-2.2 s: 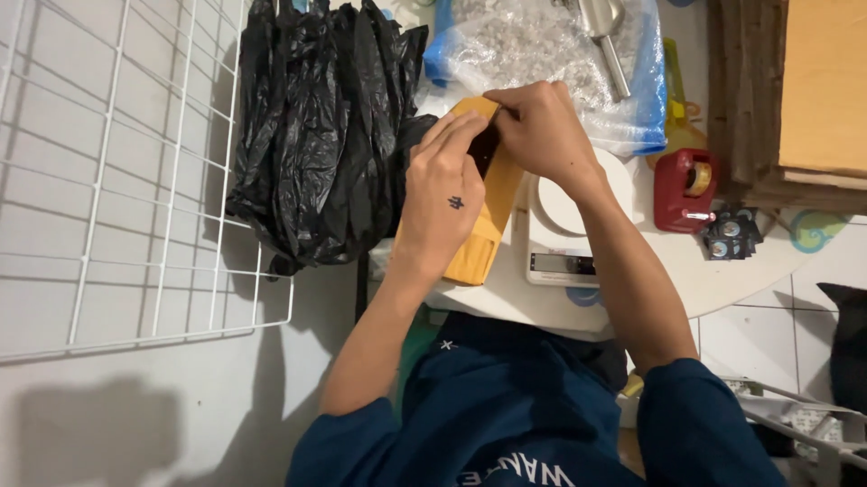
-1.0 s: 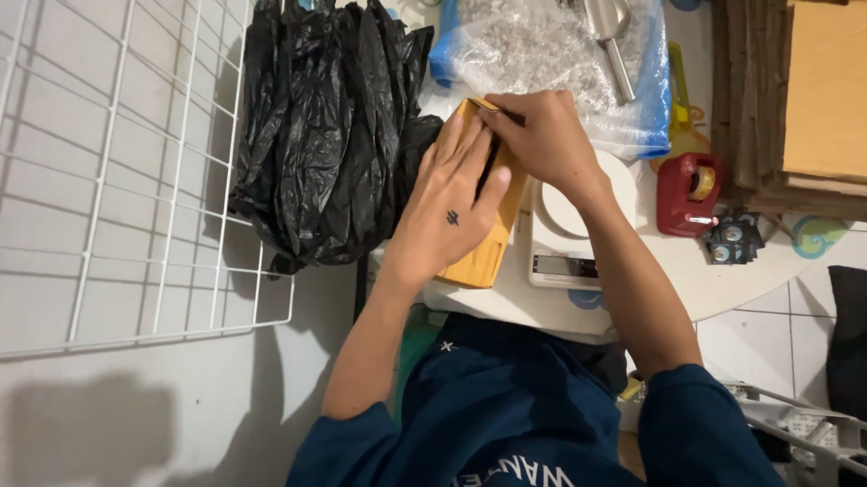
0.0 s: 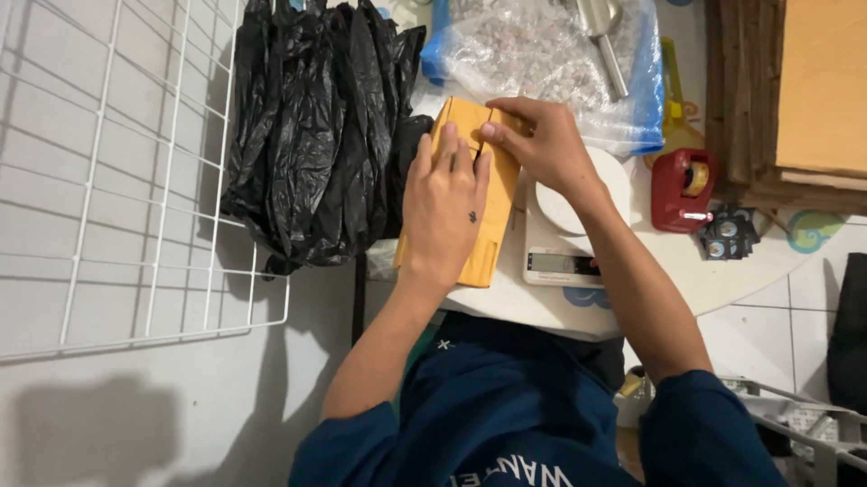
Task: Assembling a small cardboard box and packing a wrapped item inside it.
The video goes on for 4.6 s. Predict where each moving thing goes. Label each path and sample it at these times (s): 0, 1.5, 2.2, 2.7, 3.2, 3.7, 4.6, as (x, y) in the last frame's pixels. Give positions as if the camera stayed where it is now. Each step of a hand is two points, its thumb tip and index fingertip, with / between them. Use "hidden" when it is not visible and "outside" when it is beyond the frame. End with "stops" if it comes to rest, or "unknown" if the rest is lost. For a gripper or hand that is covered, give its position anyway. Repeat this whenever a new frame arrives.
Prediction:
small yellow-brown cardboard box: (469, 192) (538, 135) (487, 94) (475, 82) (453, 114) (480, 151) (473, 165)
left hand: (494, 160)/(467, 141) (441, 230)/(436, 170) (399, 170)/(362, 122) (424, 172)/(324, 88) (290, 197)/(291, 130) (369, 206)/(323, 123) (373, 215)/(365, 141)
right hand: (481, 128)/(489, 102) (620, 110)/(643, 70) (571, 124)/(632, 87) (603, 97)/(570, 53) (580, 171)/(550, 102) (629, 130)/(538, 67) (580, 124)/(531, 71)

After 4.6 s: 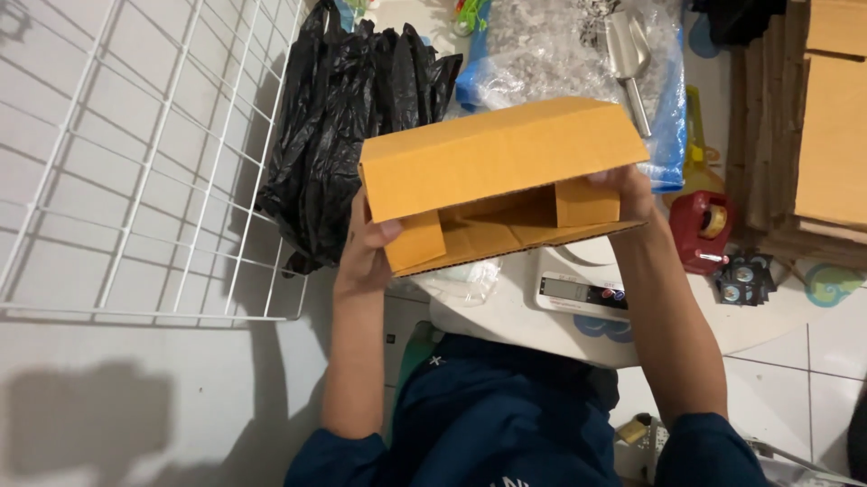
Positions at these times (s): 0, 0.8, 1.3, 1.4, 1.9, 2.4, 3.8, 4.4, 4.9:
small yellow-brown cardboard box: (499, 185) (519, 168) (490, 180) (495, 188) (491, 199) (489, 188) (488, 179) (491, 234) (328, 214)
left hand: (401, 222)/(401, 153) (425, 188)/(428, 139) (388, 183)/(374, 162) (396, 194)/(371, 167) (415, 224)/(392, 186) (424, 212)/(368, 169) (431, 201)/(424, 202) (405, 278)/(423, 282) (293, 304)/(309, 298)
right hand: (603, 157)/(561, 105) (604, 138)/(569, 100) (557, 150)/(536, 142) (558, 169)/(554, 142) (551, 182)/(541, 152) (526, 161)/(532, 154) (557, 190)/(547, 179) (588, 193)/(577, 224) (458, 214)/(493, 196)

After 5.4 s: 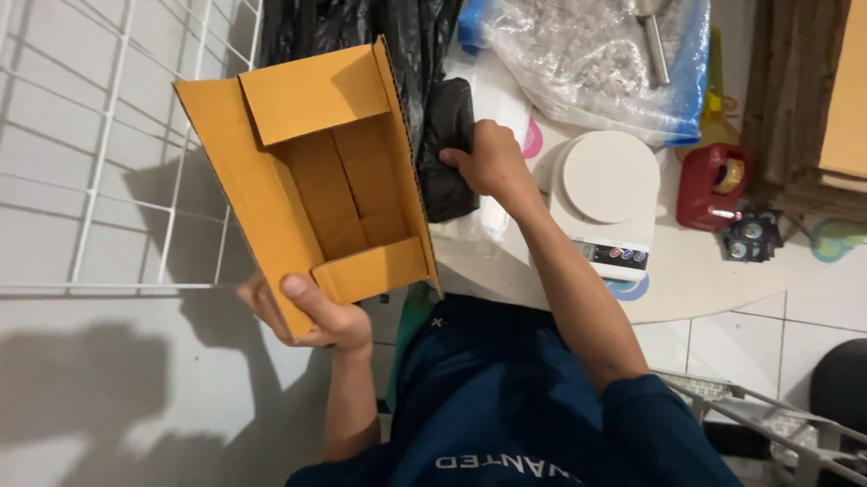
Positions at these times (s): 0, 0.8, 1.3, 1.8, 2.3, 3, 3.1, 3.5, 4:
small yellow-brown cardboard box: (329, 183) (322, 191) (516, 142) (518, 156) (509, 155) (514, 155) (515, 155) (524, 157) (524, 149)
item wrapped in black plastic: (448, 149) (492, 136) (714, 110) (626, 131) (591, 149) (561, 214) (548, 223) (525, 181) (485, 176)
left hand: (280, 276)/(302, 261) (259, 283)/(281, 257) (458, 219)/(456, 210) (509, 221)/(476, 199) (517, 225)/(528, 237) (535, 280)/(532, 301) (540, 268)/(550, 277) (529, 276)/(566, 267) (516, 252)/(555, 249)
right hand: (444, 156)/(474, 149) (476, 133)/(476, 138) (752, 107)/(724, 107) (666, 137)/(640, 159) (627, 148)/(604, 162) (566, 202)/(545, 220) (534, 205)/(522, 226) (527, 160)/(526, 170) (484, 173)/(503, 163)

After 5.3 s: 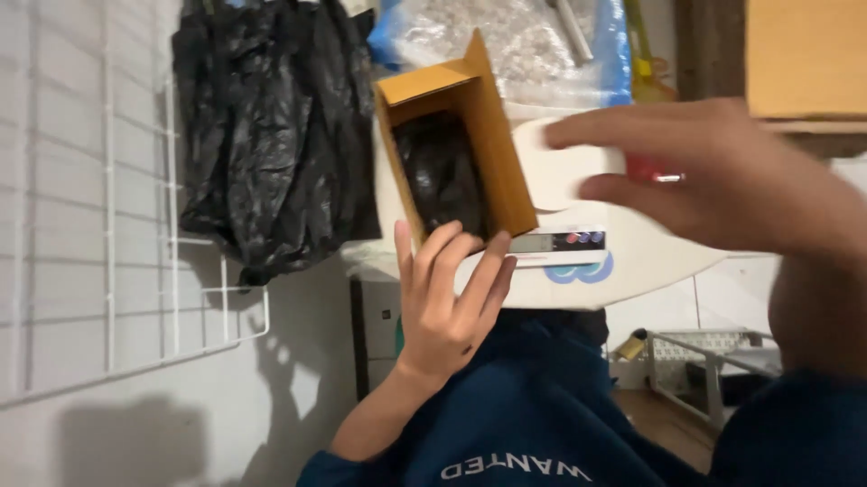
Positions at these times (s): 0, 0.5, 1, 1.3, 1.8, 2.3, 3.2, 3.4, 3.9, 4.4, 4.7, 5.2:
small yellow-brown cardboard box: (454, 156) (446, 153) (446, 153) (446, 153) (446, 153) (446, 153) (437, 170) (419, 183) (427, 181) (435, 179) stops
small black sticker with round logo: hidden hidden (695, 193) (704, 200) (738, 184) (530, 165) (400, 233) stops
left hand: (504, 253)/(502, 238) (700, 296)/(692, 247) (701, 291)/(698, 230) (686, 282)/(700, 229) (674, 286)/(693, 240) (524, 376)/(523, 362) (451, 262)/(375, 208) (422, 281)/(347, 218) (425, 268)/(367, 215) (424, 249)/(379, 208) (441, 250)/(363, 204) (428, 160)/(424, 117)
right hand: (591, 203)/(553, 148) (758, 198)/(764, 183) (698, 200)/(721, 193) (715, 200)/(723, 194) (754, 192)/(758, 184) (544, 163)/(546, 140) (487, 161)/(487, 102) (471, 190)/(476, 109) (457, 144)/(424, 119) (469, 158)/(430, 117) (470, 159)/(428, 84) (446, 241)/(474, 147)

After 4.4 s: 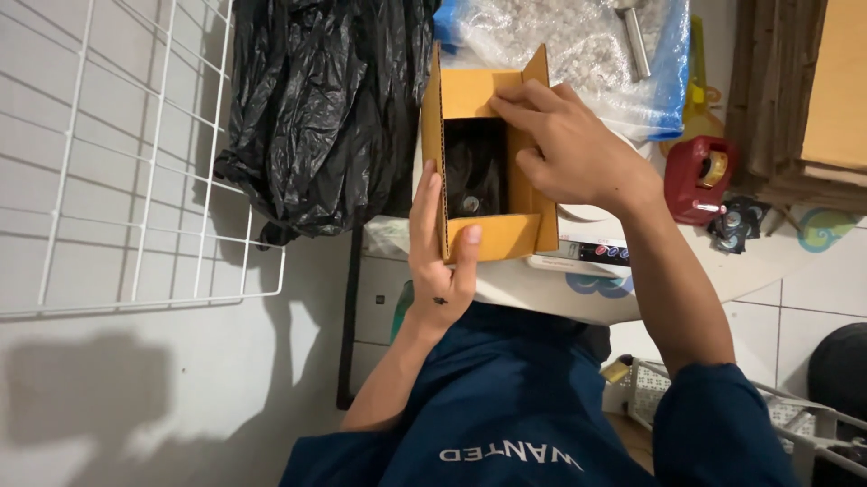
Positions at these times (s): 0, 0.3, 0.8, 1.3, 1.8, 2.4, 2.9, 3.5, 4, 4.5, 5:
small yellow-brown cardboard box: (490, 162) (488, 160) (488, 166) (473, 158) (462, 150) (466, 158) (464, 166) (465, 169) (488, 141) (543, 213) (464, 170)
left hand: (470, 229)/(435, 179) (490, 231)/(427, 170) (484, 144)/(491, 99) (459, 60)/(478, 47) (430, 49)/(444, 47) (436, 67)/(453, 69) (479, 150)/(481, 59) (448, 111)/(450, 41) (434, 76)/(377, 91) (428, 248)/(385, 165) (478, 255)/(403, 238)
right hand: (527, 147)/(493, 101) (531, 148)/(507, 65) (497, 223)/(541, 136) (487, 216)/(537, 135) (498, 224)/(499, 149) (447, 240)/(484, 160) (443, 237)/(480, 150) (481, 301)/(514, 217) (507, 252)/(572, 172) (686, 282)/(645, 151) (527, 181)/(533, 109)

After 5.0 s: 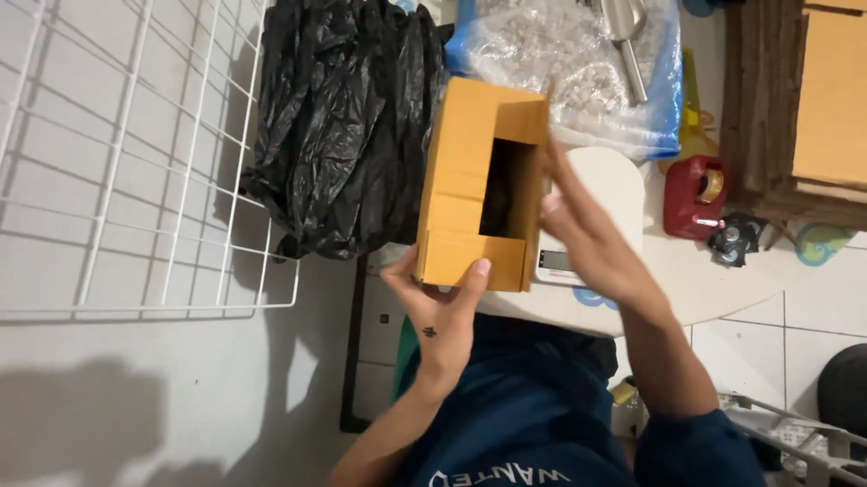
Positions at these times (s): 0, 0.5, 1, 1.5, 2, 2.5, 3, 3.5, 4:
small yellow-brown cardboard box: (484, 185) (487, 190) (491, 190) (500, 183) (502, 179) (502, 180) (495, 181) stops
left hand: (498, 265)/(424, 250) (513, 271)/(472, 260) (502, 160)/(494, 117) (492, 122)/(501, 89) (489, 120)/(505, 94) (483, 118)/(504, 95) (490, 106)/(495, 99) (490, 100)/(496, 99) (503, 101)/(498, 107)
right hand: (544, 195)/(548, 129) (512, 187)/(518, 132) (525, 209)/(534, 148) (538, 149)/(548, 78) (543, 149)/(538, 83) (538, 227)/(539, 134) (532, 219)/(519, 155) (525, 145)/(528, 91) (543, 133)/(524, 86)

